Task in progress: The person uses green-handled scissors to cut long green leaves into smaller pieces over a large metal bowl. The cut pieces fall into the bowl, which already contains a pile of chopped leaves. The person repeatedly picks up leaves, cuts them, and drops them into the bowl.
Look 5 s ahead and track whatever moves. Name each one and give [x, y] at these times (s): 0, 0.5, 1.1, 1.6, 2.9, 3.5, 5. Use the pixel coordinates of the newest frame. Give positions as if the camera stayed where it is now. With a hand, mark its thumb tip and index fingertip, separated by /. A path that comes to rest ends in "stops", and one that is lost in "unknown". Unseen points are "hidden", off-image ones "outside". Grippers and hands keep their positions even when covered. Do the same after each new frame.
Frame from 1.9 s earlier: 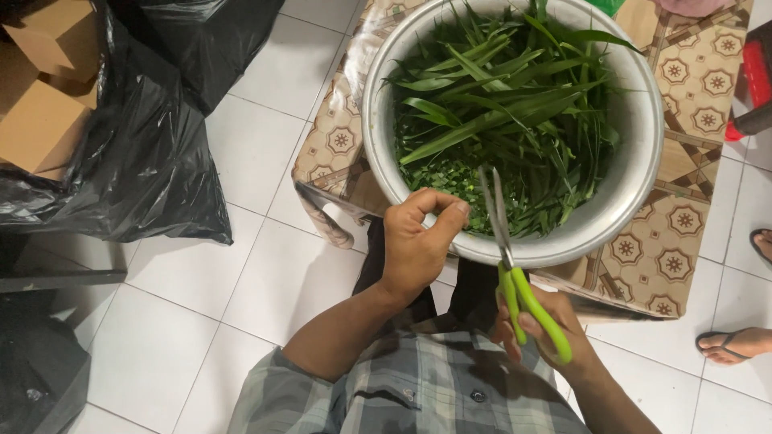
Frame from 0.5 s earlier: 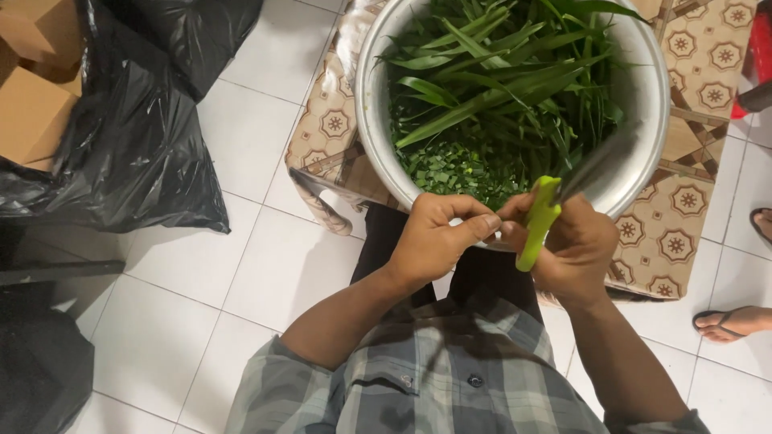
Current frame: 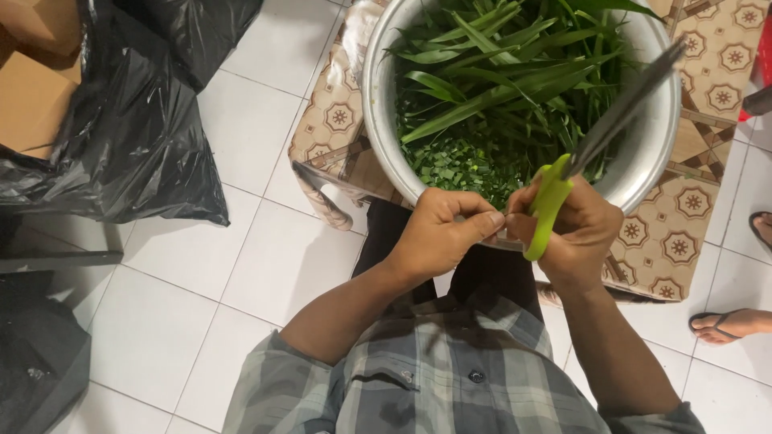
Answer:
green-handled scissors: [567, 172] [590, 156] [532, 237] [512, 246] [588, 219] [545, 218] [535, 228]
long green leaf: hidden hidden hidden hidden [483, 95] [498, 88] [449, 166]
small green leaf tip: [505, 216] [510, 209] [478, 177] [494, 187] hidden hidden hidden
left hand: [500, 216]/[508, 223] [498, 207]/[500, 207] [469, 177]/[469, 191] [482, 185]/[483, 195] [480, 55]/[493, 64] [469, 86]/[477, 66] [433, 160]/[437, 157]
right hand: [506, 212]/[520, 203] [515, 206]/[534, 195] [545, 302]/[515, 293] [518, 300]/[507, 298] [604, 277]/[566, 280] [556, 270]/[531, 283] [537, 289]/[525, 284]

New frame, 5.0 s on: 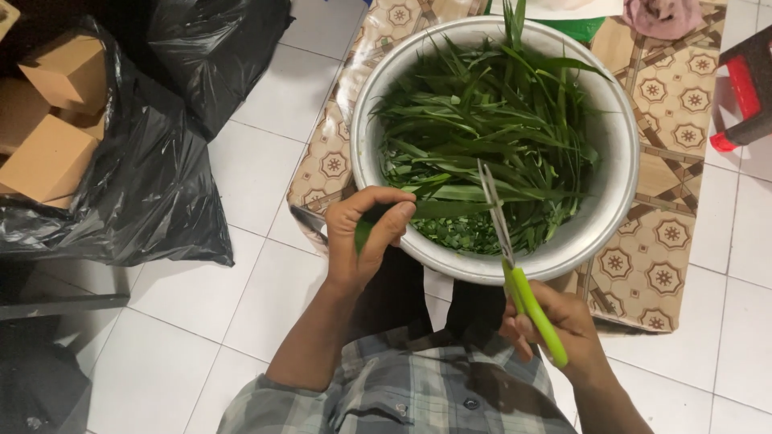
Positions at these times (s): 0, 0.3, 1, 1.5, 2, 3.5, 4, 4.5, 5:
long green leaf: [425, 210] [425, 213] [426, 224] [425, 224] [431, 228] [439, 232] [437, 229] [441, 231] [446, 231]
left hand: [410, 206]/[414, 202] [406, 209]/[412, 205] [414, 220]/[419, 219] [412, 222]/[419, 220] [419, 225]/[424, 225] [426, 230]/[433, 230] [427, 225]/[434, 225] [431, 229]/[438, 230] [435, 229]/[442, 229]
right hand: [515, 323]/[506, 318] [511, 324]/[504, 319] [523, 316]/[501, 312] [534, 325]/[500, 326] [523, 321]/[499, 318] [529, 334]/[497, 325] [525, 322]/[494, 313] [515, 315]/[496, 314] [521, 322]/[494, 321]

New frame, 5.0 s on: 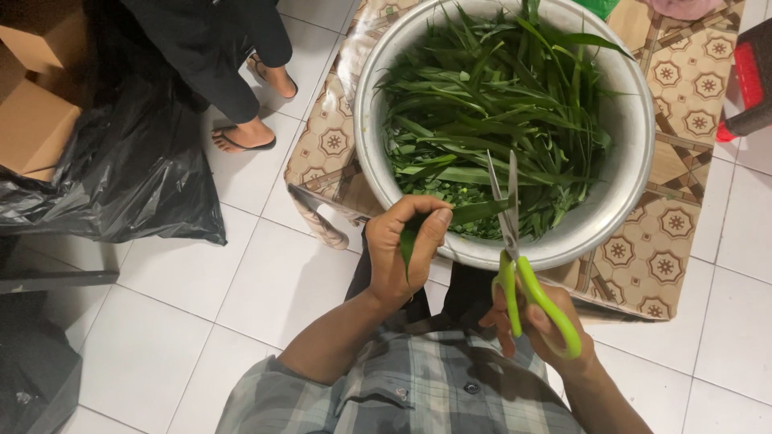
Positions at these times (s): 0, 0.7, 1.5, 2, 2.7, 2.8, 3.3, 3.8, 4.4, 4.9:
long green leaf: [455, 216] [458, 218] [461, 215] [463, 213] [467, 212] [469, 213] [469, 211] [471, 212] [433, 219] [436, 224]
left hand: [444, 213]/[450, 214] [449, 216]/[453, 216] [452, 214]/[457, 214] [454, 211]/[459, 212] [457, 210]/[462, 210] [460, 211]/[464, 211] [460, 209]/[464, 210] [466, 212]/[469, 210] [462, 209]/[464, 203] [472, 214]/[472, 210]
right hand: [529, 311]/[498, 309] [529, 317]/[496, 308] [523, 311]/[496, 307] [525, 317]/[493, 312] [518, 320]/[489, 312] [519, 316]/[488, 307] [517, 313]/[491, 314] [513, 312]/[491, 312] [520, 316]/[493, 311] [517, 318]/[490, 311]

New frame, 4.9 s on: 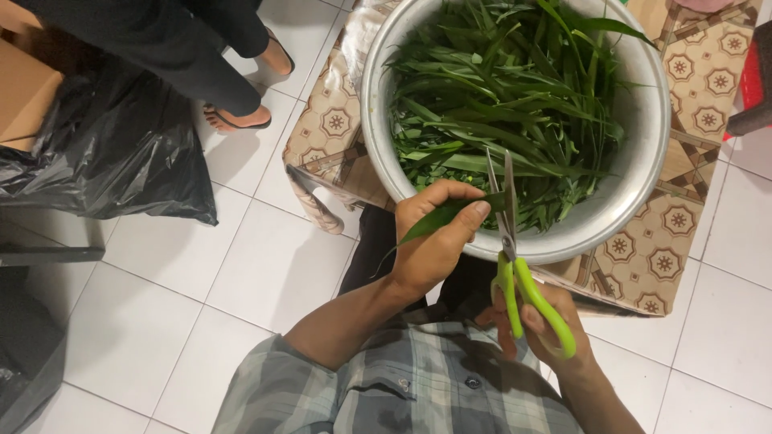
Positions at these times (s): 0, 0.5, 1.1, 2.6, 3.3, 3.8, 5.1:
green-handled scissors: [510, 253] [516, 250] [515, 258] [510, 249] [509, 253] [505, 257] [580, 191]
long green leaf: [446, 212] [441, 205] [444, 201] [445, 206] [445, 207] [445, 205] [466, 229]
left hand: [484, 203]/[484, 199] [449, 206]/[452, 205] [448, 199]/[452, 203] [465, 200]/[468, 204] [472, 202]/[474, 205] [473, 198]/[475, 203] [498, 230]/[504, 230]
right hand: [525, 311]/[496, 303] [526, 304]/[501, 295] [532, 319]/[496, 315] [514, 301]/[499, 309] [521, 306]/[497, 307] [519, 313]/[488, 304] [515, 234]/[532, 218]

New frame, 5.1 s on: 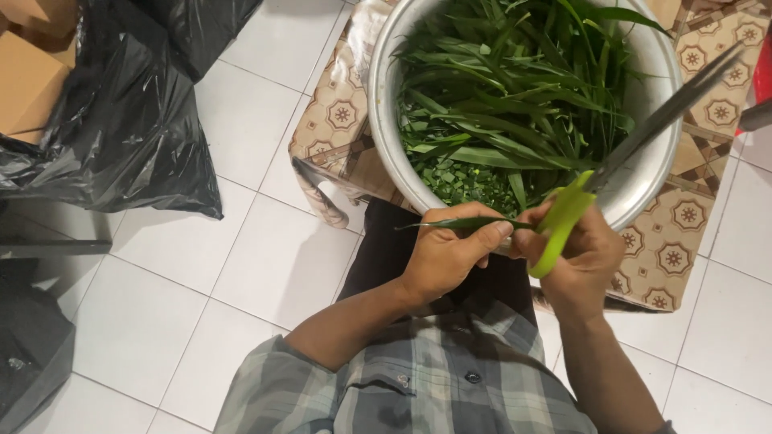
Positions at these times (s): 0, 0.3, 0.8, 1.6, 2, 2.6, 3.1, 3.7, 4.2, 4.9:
green-handled scissors: [589, 184] [612, 170] [528, 255] [521, 250] [524, 252] [515, 246] [512, 251] [508, 254] [511, 249] [501, 246]
long green leaf: [472, 223] [483, 207] [451, 177] [461, 186] [460, 186] [468, 192] [470, 195] [471, 195] [462, 195] [462, 197]
left hand: [505, 224]/[510, 225] [470, 203]/[474, 202] [431, 182]/[437, 177] [442, 188]/[447, 187] [444, 187]/[449, 184] [456, 190]/[460, 190] [462, 193]/[468, 194] [466, 194]/[471, 193] stops
right hand: [521, 228]/[539, 212] [544, 224]/[549, 216] [535, 320]/[507, 309] [527, 306]/[509, 306] [536, 313]/[505, 307] [518, 303]/[507, 309] [524, 308]/[498, 303] [521, 312]/[491, 304] [517, 306]/[494, 304] [505, 299]/[496, 305]

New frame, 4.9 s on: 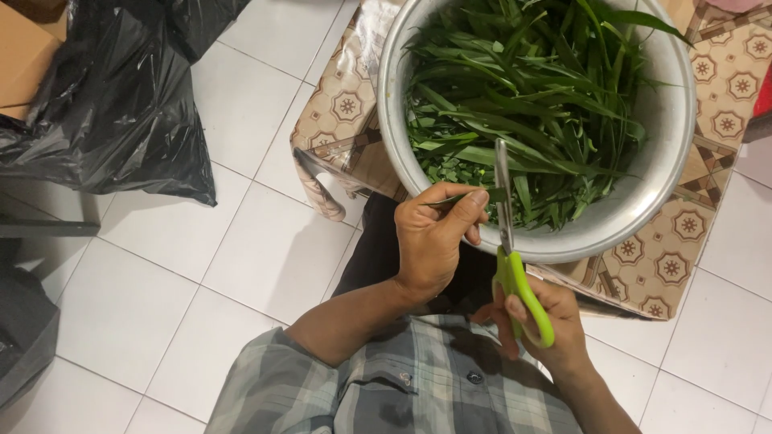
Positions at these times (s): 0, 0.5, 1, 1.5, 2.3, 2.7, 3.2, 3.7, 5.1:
green-handled scissors: [508, 248] [623, 195] [631, 173] [637, 172] [642, 169] [562, 237] [534, 278] [531, 271] [516, 265]
long green leaf: [472, 197] [514, 223] [516, 223] [524, 227] [523, 228] [495, 194] [507, 201] [508, 214] [503, 213]
left hand: [482, 194]/[486, 196] [512, 216]/[514, 214] [487, 214]/[495, 202] [503, 226]/[503, 231] [504, 228]/[505, 229] [465, 201]/[466, 214] [480, 210]/[480, 214] [486, 218]/[487, 217] [493, 212]/[492, 220]
right hand: [510, 303]/[499, 308] [531, 229]/[547, 213] [537, 222]/[553, 212] [541, 230]/[558, 215] [541, 233]/[563, 233] [568, 311]/[534, 294] [545, 339]/[517, 328] [537, 332]/[516, 316] [525, 326]/[501, 318]

